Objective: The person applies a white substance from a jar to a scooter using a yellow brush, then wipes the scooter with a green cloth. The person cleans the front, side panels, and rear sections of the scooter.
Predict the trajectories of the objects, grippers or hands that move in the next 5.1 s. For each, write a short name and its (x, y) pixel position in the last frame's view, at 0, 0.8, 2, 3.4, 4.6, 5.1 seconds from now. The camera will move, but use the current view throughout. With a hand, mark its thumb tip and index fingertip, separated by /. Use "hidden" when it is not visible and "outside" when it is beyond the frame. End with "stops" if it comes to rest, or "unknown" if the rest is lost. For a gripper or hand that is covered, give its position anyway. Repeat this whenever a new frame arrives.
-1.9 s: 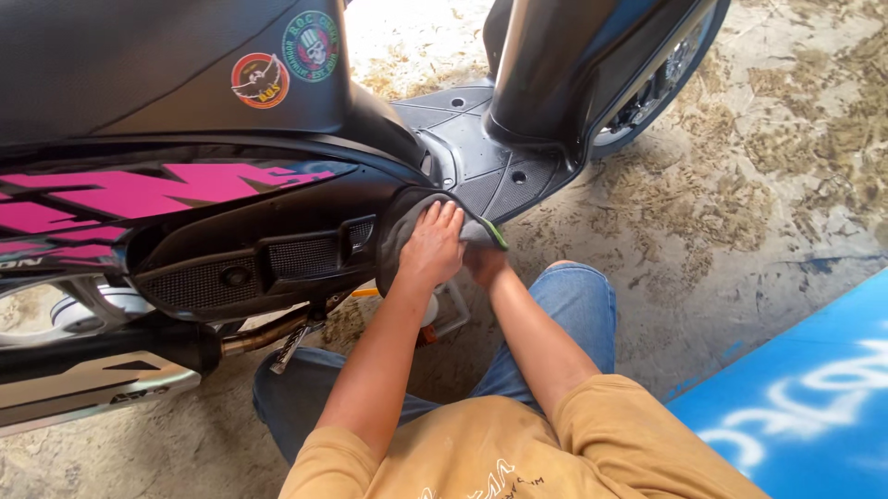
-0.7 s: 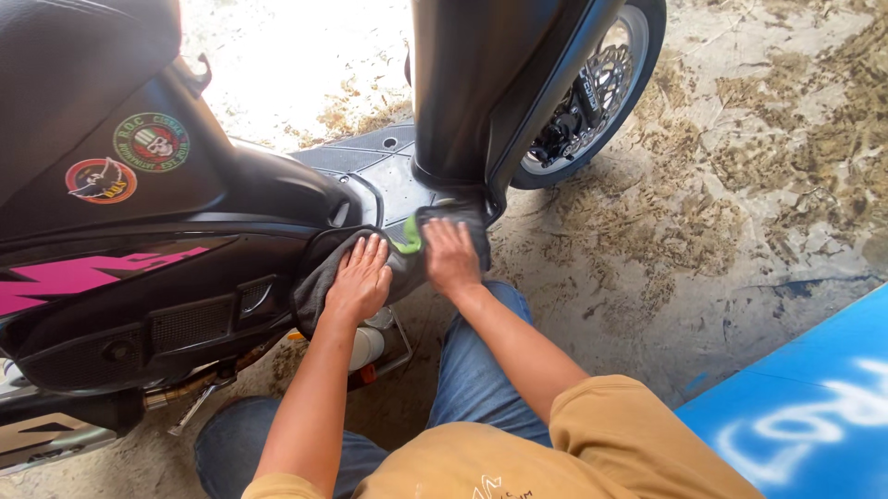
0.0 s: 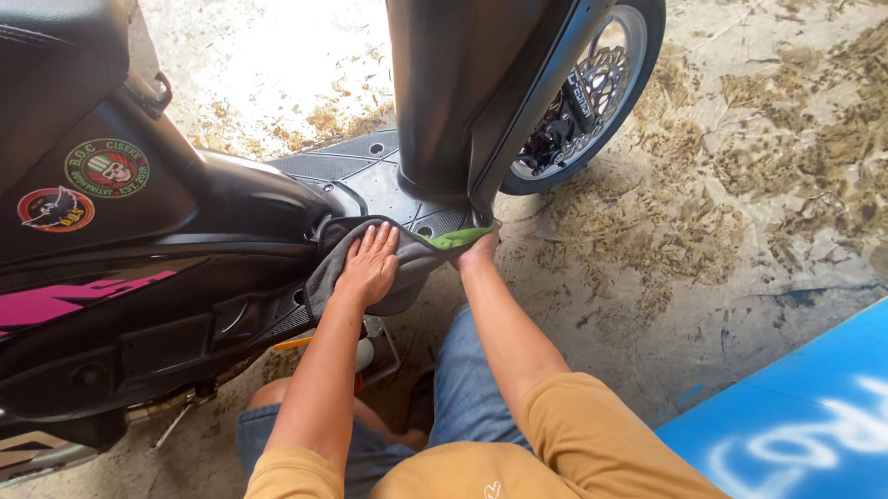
gray and green microfiber cloth: (405, 256) (423, 256) (499, 207) (421, 198) (431, 196) (413, 152)
left hand: (389, 258)/(390, 228) (452, 243)/(413, 219) (505, 212)/(517, 159) (362, 159)/(314, 125) (384, 157)/(308, 127) (418, 166)/(333, 120)
right hand: (487, 218)/(468, 204) (449, 236)/(471, 210) (547, 193)/(566, 166) (467, 114)/(488, 73) (474, 104)/(539, 30) (339, 91)/(357, 2)

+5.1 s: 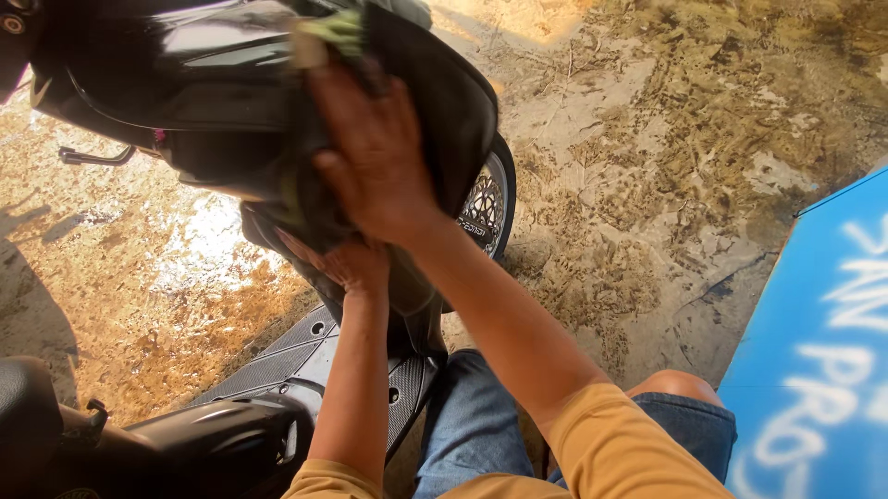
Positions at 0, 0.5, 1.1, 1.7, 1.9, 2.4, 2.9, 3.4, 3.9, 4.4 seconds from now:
gray and green microfiber cloth: (382, 187) (396, 201) (417, 251) (415, 250) (414, 211) (414, 228) (410, 257) (379, 236) (418, 237) (408, 308)
left hand: (376, 208)/(291, 195) (354, 206)/(276, 198) (413, 222)/(315, 211) (406, 218)/(307, 209) (408, 174)/(295, 165) (406, 201)/(306, 191) (396, 227)/(303, 220) (329, 198)/(261, 172) (407, 210)/(301, 202) (406, 294)/(351, 297)
right hand: (319, 150)/(323, 77) (365, 158)/(383, 90) (447, 191)/(494, 164) (431, 189)/(486, 158) (436, 154)/(493, 116) (444, 166)/(491, 143) (430, 193)/(482, 168) (380, 192)/(468, 147) (437, 172)/(502, 138) (415, 286)/(465, 255)

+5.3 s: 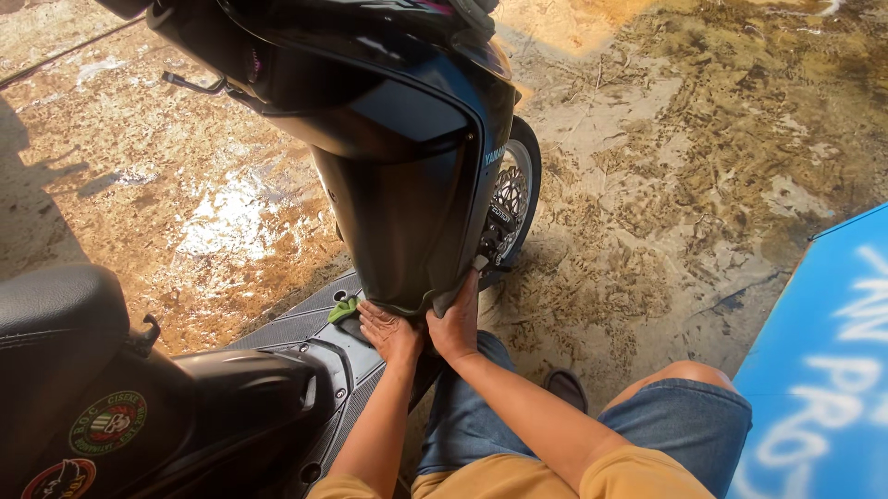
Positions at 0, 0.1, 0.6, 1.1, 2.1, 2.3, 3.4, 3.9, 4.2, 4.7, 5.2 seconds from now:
gray and green microfiber cloth: (416, 313) (417, 320) (423, 228) (420, 162) (350, 105) (402, 182) (415, 298) (458, 258) (460, 235) (471, 210) (491, 225)
left hand: (415, 317)/(360, 308) (414, 314)/(359, 310) (416, 214)/(330, 206) (403, 132)/(293, 146) (317, 77)/(215, 95) (376, 118)/(279, 125) (395, 282)/(353, 307) (484, 246)/(477, 205) (473, 240)/(467, 200) (492, 213)/(463, 188) (507, 207)/(481, 207)
right hand: (428, 305)/(476, 271) (421, 313)/(471, 277) (456, 176)/(498, 153) (411, 89)/(441, 11) (306, 71)/outside (423, 145)/(461, 98) (453, 255)/(465, 241) (482, 238)/(458, 236) (492, 165)/(471, 176) (500, 168)/(475, 178) (514, 210)/(503, 218)

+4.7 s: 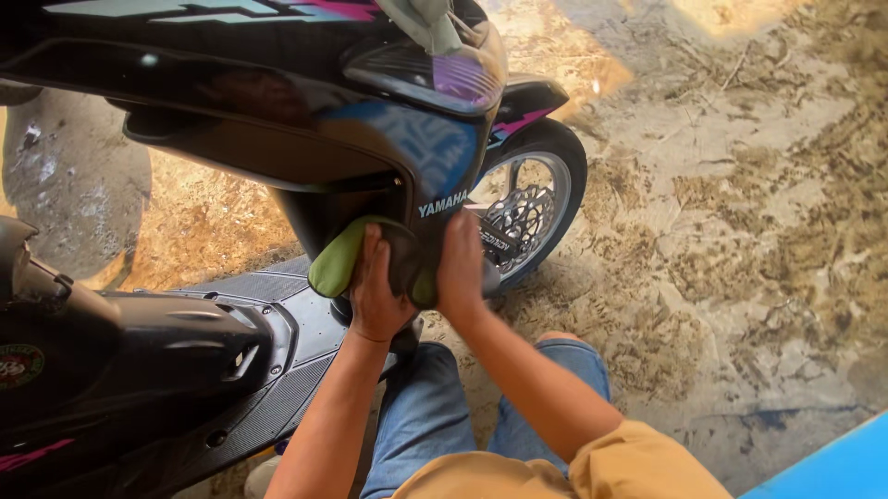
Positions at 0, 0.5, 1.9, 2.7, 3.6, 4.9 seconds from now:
gray and green microfiber cloth: (398, 261) (405, 289) (428, 323) (402, 360) (369, 291) (432, 235)
left hand: (420, 274)/(383, 239) (430, 279)/(367, 279) (351, 312)/(357, 299) (388, 296)/(377, 287) (191, 310)/(214, 332) (370, 297)/(378, 286)
right hand: (463, 223)/(446, 216) (463, 275)/(454, 275) (505, 285)/(451, 269) (402, 417)/(425, 359) (479, 228)/(497, 208) (398, 232)/(427, 194)

